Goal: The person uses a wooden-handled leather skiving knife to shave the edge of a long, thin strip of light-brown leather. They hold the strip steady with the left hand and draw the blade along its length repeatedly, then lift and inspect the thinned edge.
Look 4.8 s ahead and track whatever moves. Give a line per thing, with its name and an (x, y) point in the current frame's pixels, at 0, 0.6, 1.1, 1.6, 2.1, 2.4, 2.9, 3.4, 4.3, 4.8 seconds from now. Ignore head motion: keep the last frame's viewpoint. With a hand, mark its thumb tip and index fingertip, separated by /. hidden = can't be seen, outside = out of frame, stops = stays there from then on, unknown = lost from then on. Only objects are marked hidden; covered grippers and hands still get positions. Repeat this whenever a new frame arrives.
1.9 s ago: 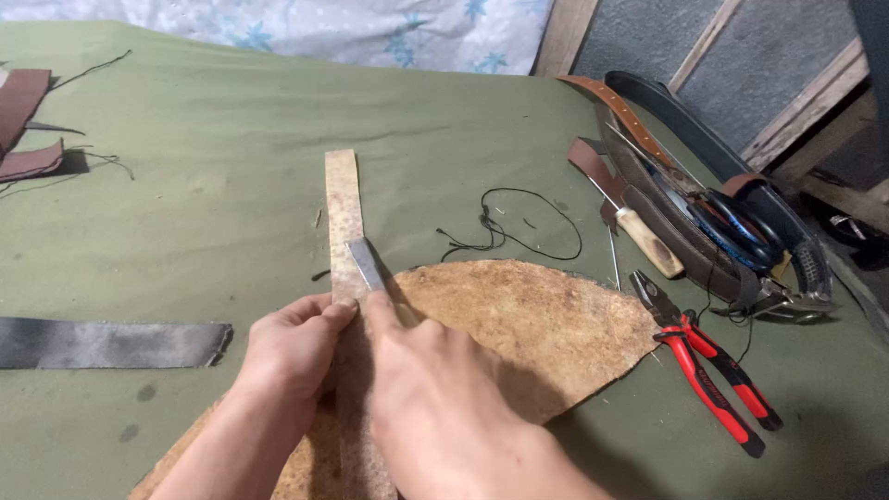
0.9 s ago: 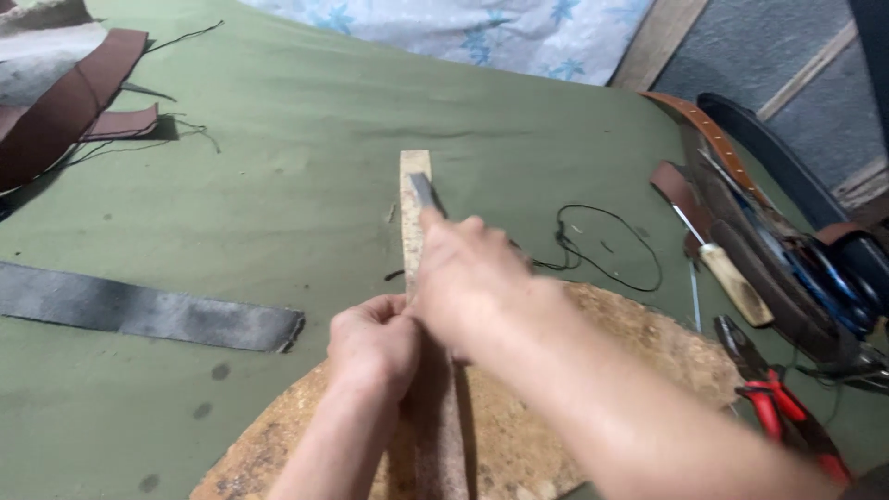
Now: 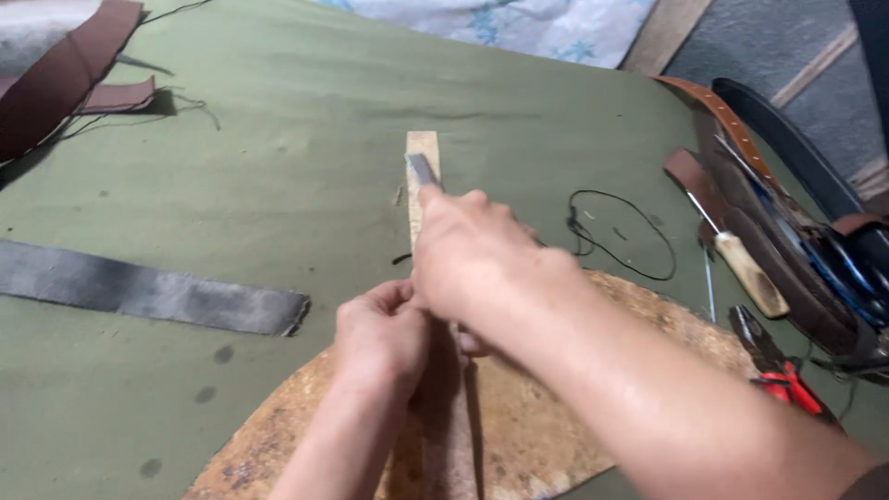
wooden-handled skiving knife: (432, 189) (467, 246) (436, 159) (468, 229) (430, 170) (447, 204) (437, 176) (452, 226) (442, 195) (446, 202)
long light-brown leather strip: (432, 326) (429, 298) (441, 299) (439, 302) (435, 303) (434, 300) (444, 310) (429, 297) (438, 317) (434, 316)
left hand: (431, 294)/(440, 296) (430, 289)/(440, 298) (431, 289)/(444, 299) (434, 293)/(442, 302) (431, 293)/(433, 311) (424, 303)/(438, 313) (434, 295)/(431, 314) (430, 299)/(439, 313) (434, 293)/(441, 306) (432, 305)/(442, 305)
right hand: (433, 258)/(421, 218) (486, 335)/(457, 250) (467, 197)/(433, 170) (485, 292)/(471, 224) (476, 231)/(429, 181) (446, 285)/(440, 207) (460, 255)/(426, 169) (463, 308)/(450, 242) (471, 260)/(451, 208) (443, 295)/(446, 226)

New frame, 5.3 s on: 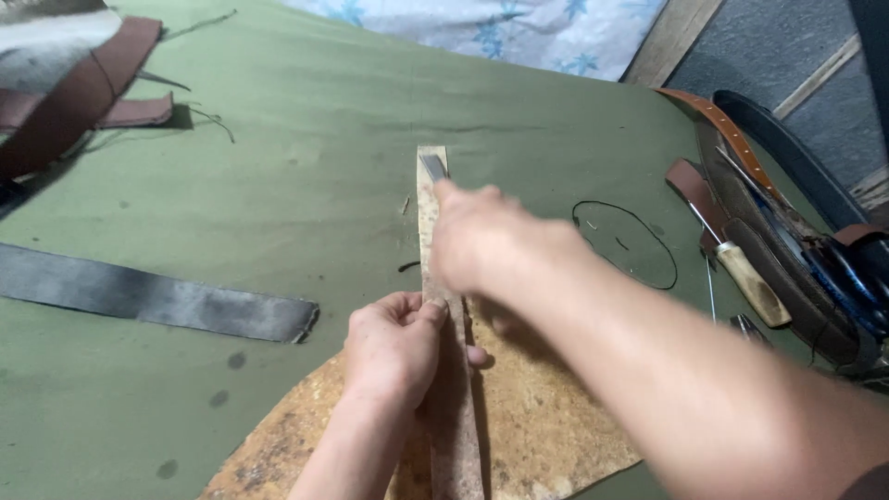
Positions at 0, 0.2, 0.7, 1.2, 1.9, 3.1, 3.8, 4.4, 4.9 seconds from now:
wooden-handled skiving knife: (443, 186) (466, 223) (434, 181) (470, 282) (444, 210) (453, 231) (442, 201) (466, 278) (445, 195)
left hand: (437, 298)/(453, 307) (443, 310)/(447, 308) (437, 308)/(454, 317) (437, 302)/(446, 317) (427, 313)/(438, 327) (438, 310)/(442, 310) (431, 301)/(435, 319) (436, 307)/(443, 328) (441, 310)/(448, 317)
right hand: (477, 268)/(442, 208) (464, 300)/(456, 233) (403, 246)/(403, 196) (512, 392)/(470, 287) (430, 308)/(440, 205) (462, 293)/(443, 242) (468, 273)/(443, 214) (489, 377)/(458, 291) (455, 301)/(436, 210)

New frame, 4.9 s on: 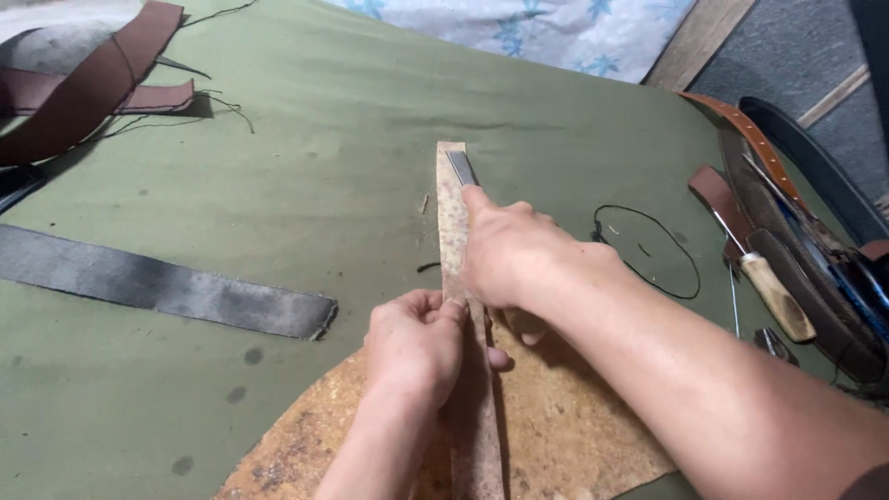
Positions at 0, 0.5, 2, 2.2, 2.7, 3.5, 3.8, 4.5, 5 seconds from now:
wooden-handled skiving knife: (471, 190) (493, 282) (476, 240) (467, 201) (475, 231) (464, 180) (474, 202) (680, 297) (663, 359)
long light-brown leather strip: (465, 317) (455, 314) (456, 310) (460, 321) (454, 309) (465, 309) (465, 318) (312, 365) (388, 432)
left hand: (461, 309)/(467, 316) (457, 309)/(455, 311) (457, 300)/(465, 318) (455, 303)/(469, 316) (453, 304)/(459, 319) (451, 305)/(469, 313) (442, 308)/(459, 318) (324, 346)/(332, 382) (390, 480)/(353, 492)
right hand: (481, 300)/(459, 206) (522, 390)/(498, 296) (494, 316)/(473, 239) (485, 295)/(464, 195) (481, 304)/(467, 226) (491, 253)/(467, 182) (479, 271)/(465, 197) (682, 380)/(654, 279) (657, 421)/(646, 362)

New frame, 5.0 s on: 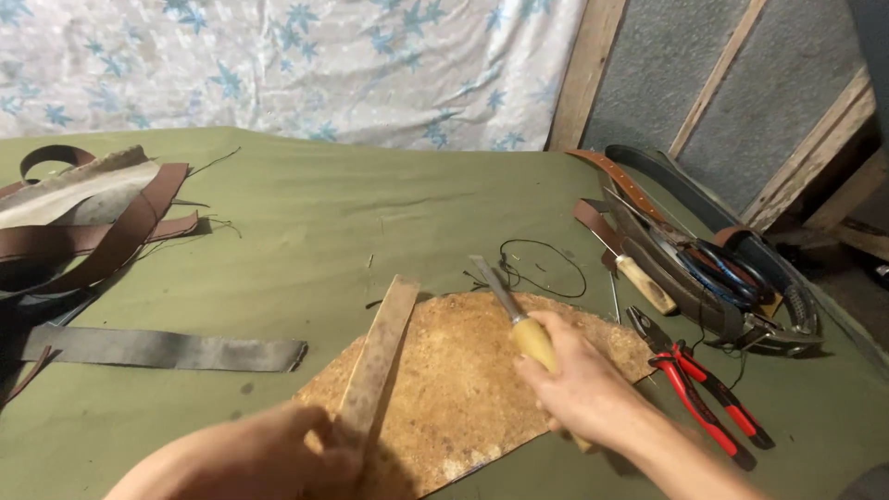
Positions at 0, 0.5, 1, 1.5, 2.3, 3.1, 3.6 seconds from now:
wooden-handled skiving knife: (524, 326) (531, 325) (521, 333) (486, 381) (529, 319) (522, 318) (518, 318)
long light-brown leather strip: (354, 424) (395, 372) (351, 413) (324, 434) (408, 315) (429, 337) (429, 337)
left hand: (353, 449)/(332, 471) (417, 319)/(419, 312) (389, 370)/(397, 359) (367, 384)/(351, 381) (397, 225)/(405, 223) (377, 262)/(368, 247) (355, 248)/(349, 255)
right hand: (522, 366)/(519, 333) (524, 355)/(528, 328) (509, 370)/(513, 331) (490, 416)/(484, 357) (521, 344)/(526, 319) (510, 340)/(525, 314) (509, 340)/(524, 312)

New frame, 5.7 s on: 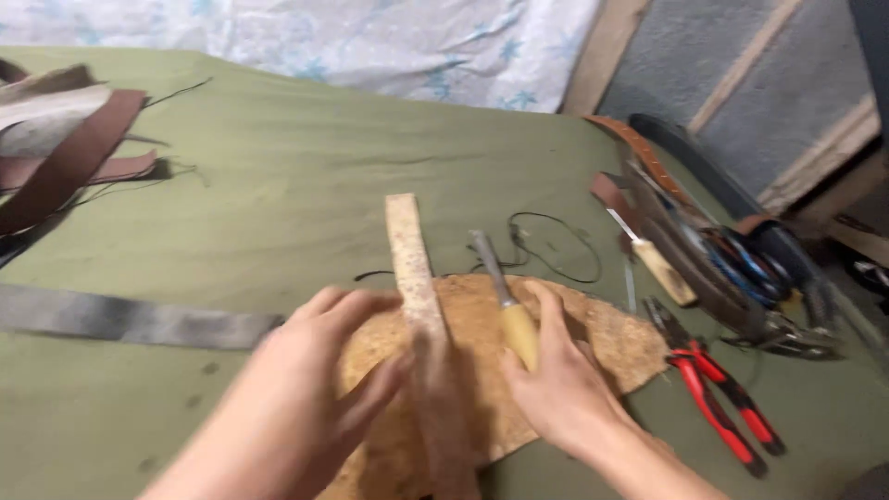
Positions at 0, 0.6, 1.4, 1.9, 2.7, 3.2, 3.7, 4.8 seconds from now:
wooden-handled skiving knife: (511, 308) (422, 252) (422, 239) (420, 228) (414, 229) (412, 244) (409, 232) (399, 238)
long light-brown leather strip: (432, 347) (419, 338) (402, 251) (421, 376) (426, 381) (424, 396) (425, 377) (393, 251)
left hand: (398, 371)/(395, 312) (419, 338)/(395, 274) (415, 341)/(412, 278) (412, 357)/(409, 266) (414, 355)/(407, 280) (408, 343)/(402, 275) (413, 331)/(405, 273) (405, 367)/(410, 275)
right hand: (511, 359)/(520, 294) (455, 305)/(428, 254) (436, 311)/(426, 268) (433, 298)/(421, 258) (433, 293)/(422, 231) (433, 304)/(422, 236) (428, 288)/(413, 246) (408, 281)/(403, 251)

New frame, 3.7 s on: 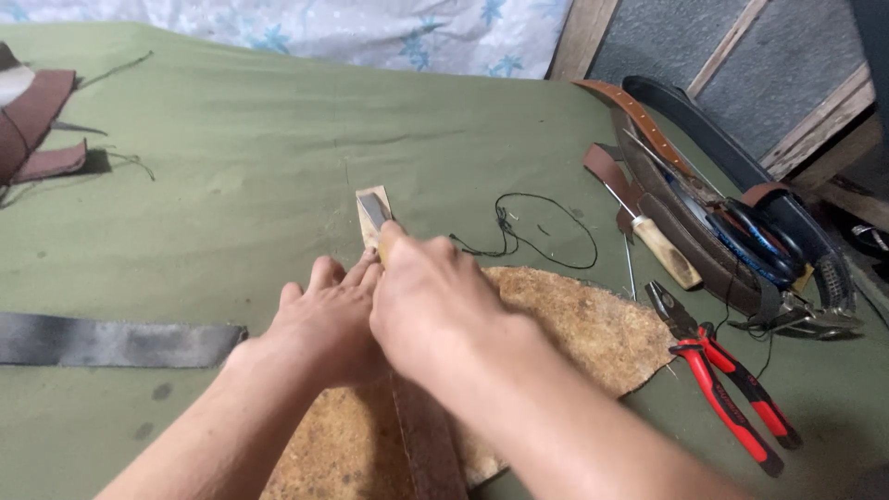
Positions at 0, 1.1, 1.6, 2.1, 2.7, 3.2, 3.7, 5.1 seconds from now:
wooden-handled skiving knife: (385, 232) (373, 239) (377, 234) (378, 242) (384, 228) (383, 244) (372, 231) (382, 251)
long light-brown leather strip: (411, 389) (370, 249) (412, 388) (374, 262) (414, 403) (415, 396) (411, 411) (413, 410)
left hand: (396, 340)/(386, 272) (388, 381)/(392, 275) (399, 405)/(388, 276) (398, 409)/(392, 270) (399, 425)/(391, 272) (399, 425)/(391, 270) (389, 378)/(388, 284) (395, 382)/(389, 272)
right hand: (409, 299)/(391, 247) (385, 292)/(380, 254) (381, 273)/(384, 250) (395, 300)/(386, 260) (406, 310)/(392, 249) (402, 290)/(390, 261) (390, 292)/(385, 250) (401, 303)/(394, 255)

